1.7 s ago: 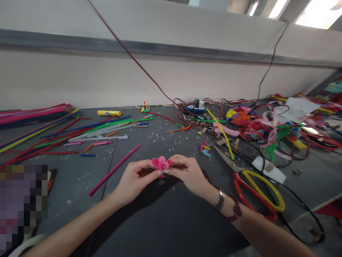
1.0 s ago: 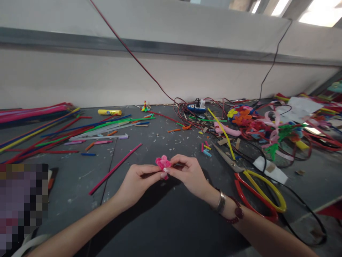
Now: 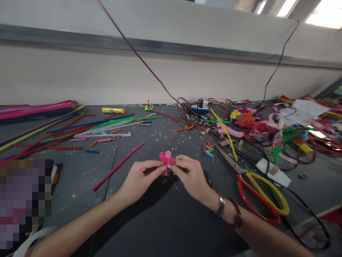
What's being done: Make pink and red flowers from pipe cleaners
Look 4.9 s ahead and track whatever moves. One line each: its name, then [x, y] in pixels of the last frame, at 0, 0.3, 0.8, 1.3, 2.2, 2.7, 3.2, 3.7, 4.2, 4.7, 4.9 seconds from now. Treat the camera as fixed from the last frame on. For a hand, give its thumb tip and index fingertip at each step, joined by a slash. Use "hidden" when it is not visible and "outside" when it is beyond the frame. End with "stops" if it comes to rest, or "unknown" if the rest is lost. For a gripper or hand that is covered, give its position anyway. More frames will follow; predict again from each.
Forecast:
pink pipe cleaner flower: [167, 160] [166, 159] [166, 163] [166, 162] [166, 163] [167, 161] [167, 162] [167, 164] [168, 163] [165, 167] [164, 168]
left hand: [166, 170]/[170, 170] [166, 168]/[169, 173] [166, 171]/[168, 179] [167, 170]/[171, 173] [169, 174]/[171, 178] [166, 171]/[170, 174] [167, 171]/[170, 173] [167, 174]/[170, 175] [166, 172]/[169, 170] [166, 174]/[165, 175] [166, 176]/[170, 176]
right hand: [171, 166]/[166, 172] [170, 165]/[163, 168] [167, 171]/[161, 174] [174, 163]/[174, 162] [173, 163]/[173, 161] [176, 163]/[172, 158] [174, 165]/[171, 163] [175, 167]/[172, 165] [169, 171]/[161, 167] stops

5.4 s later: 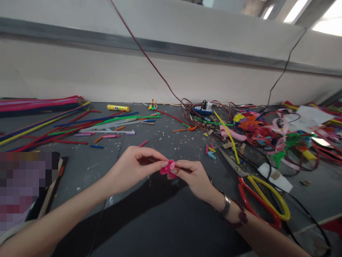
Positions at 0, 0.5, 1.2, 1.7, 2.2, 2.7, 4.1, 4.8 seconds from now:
pink pipe cleaner flower: [169, 169] [167, 174] [172, 168] [171, 169] [169, 168] [170, 169] [171, 174] [170, 191]
left hand: [166, 162]/[170, 162] [166, 164]/[169, 164] [168, 168]/[171, 171] [167, 169]/[171, 167] [165, 162]/[163, 161] [168, 163]/[168, 161] [173, 180]/[173, 186] [170, 195]/[168, 199]
right hand: [170, 169]/[165, 172] [169, 174]/[164, 182] [172, 170]/[164, 170] [170, 173]/[164, 173] [171, 172]/[164, 174] [171, 172]/[168, 180] [171, 176]/[165, 180] [168, 196]/[168, 202]

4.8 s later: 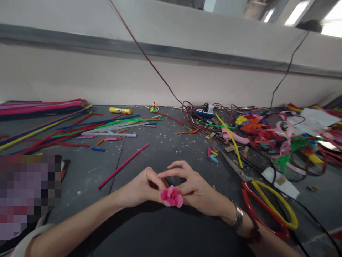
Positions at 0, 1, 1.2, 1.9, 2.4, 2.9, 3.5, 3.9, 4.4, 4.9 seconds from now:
pink pipe cleaner flower: [172, 197] [178, 183] [176, 181] [177, 187] [178, 188] [176, 183] [174, 176] [175, 180] [173, 173] [173, 173]
left hand: [172, 201]/[169, 205] [174, 192]/[172, 192] [172, 190]/[170, 191] [173, 195]/[169, 197] [176, 197]/[173, 201] [174, 192]/[171, 198] [173, 187]/[174, 189] [175, 191]/[177, 192] [170, 180]/[174, 181] [170, 180]/[174, 182]
right hand: [170, 202]/[170, 209] [177, 177]/[176, 176] [178, 176]/[178, 176] [179, 178]/[177, 180] [177, 180]/[179, 183] [178, 179]/[181, 182] [180, 177]/[185, 189] [178, 179]/[186, 188] [178, 175]/[178, 189] [176, 175]/[174, 186]

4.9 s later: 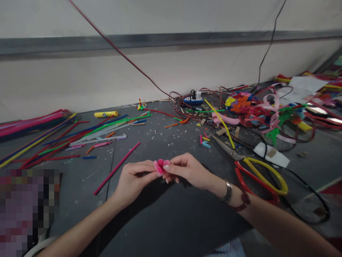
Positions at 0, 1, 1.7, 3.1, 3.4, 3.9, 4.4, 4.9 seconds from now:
pink pipe cleaner flower: [161, 167] [160, 171] [164, 176] [162, 176] [162, 176] [160, 174] stops
left hand: [160, 175]/[163, 175] [163, 179]/[163, 178] [164, 183]/[163, 190] [159, 184]/[159, 193] [162, 185]/[162, 192] [160, 181]/[161, 187] [159, 178]/[160, 185] [160, 182]/[158, 187]
right hand: [163, 168]/[163, 179] [166, 173]/[164, 175] [165, 168]/[164, 170] [168, 165]/[174, 179] [167, 171]/[171, 176] [166, 177]/[165, 176] [165, 176]/[164, 169] [158, 185]/[156, 185]

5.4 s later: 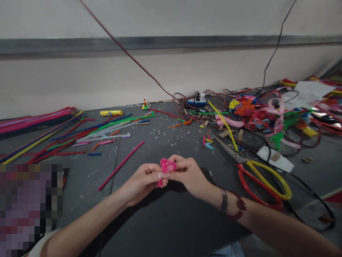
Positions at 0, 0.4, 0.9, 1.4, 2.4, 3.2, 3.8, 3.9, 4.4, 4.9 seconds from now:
pink pipe cleaner flower: [167, 168] [169, 161] [172, 154] [172, 155] [169, 157] [172, 166] [172, 164] [171, 164] [168, 161] [167, 162]
magenta pipe cleaner: [122, 165] [122, 165] [120, 155] [146, 163] [147, 169] [141, 185] [134, 204] [134, 204] [132, 207] [129, 210]
left hand: [167, 176]/[165, 180] [166, 171]/[167, 174] [135, 149]/[137, 150] [164, 163]/[163, 169] [163, 164]/[160, 170] [169, 174]/[168, 180] [171, 172]/[171, 188] [171, 172]/[171, 188] [169, 168]/[171, 180] [167, 169]/[171, 177]
right hand: [163, 180]/[164, 178] [166, 168]/[167, 170] [170, 159]/[167, 160] [170, 160]/[168, 159] [168, 165]/[165, 164] [172, 175]/[169, 179] [172, 173]/[168, 178] [170, 173]/[167, 179] [168, 167]/[156, 170] [168, 169]/[153, 162]

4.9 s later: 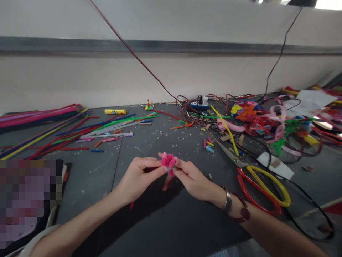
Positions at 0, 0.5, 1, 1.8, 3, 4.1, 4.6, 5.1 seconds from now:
magenta pipe cleaner: [132, 205] [149, 168] [149, 174] [145, 199] hidden [149, 169] [149, 169] [139, 174]
left hand: [169, 168]/[172, 176] [166, 165]/[168, 164] [166, 170]/[171, 175] [173, 177]/[171, 178] [170, 166]/[170, 166] [168, 166]/[169, 170] [167, 165]/[167, 169] [164, 168]/[169, 169]
right hand: [170, 169]/[156, 161] [168, 172]/[166, 165] [170, 170]/[170, 174] [172, 177]/[175, 185] [173, 166]/[171, 167] [171, 165]/[166, 168] [170, 165]/[168, 165] [171, 163]/[169, 165]

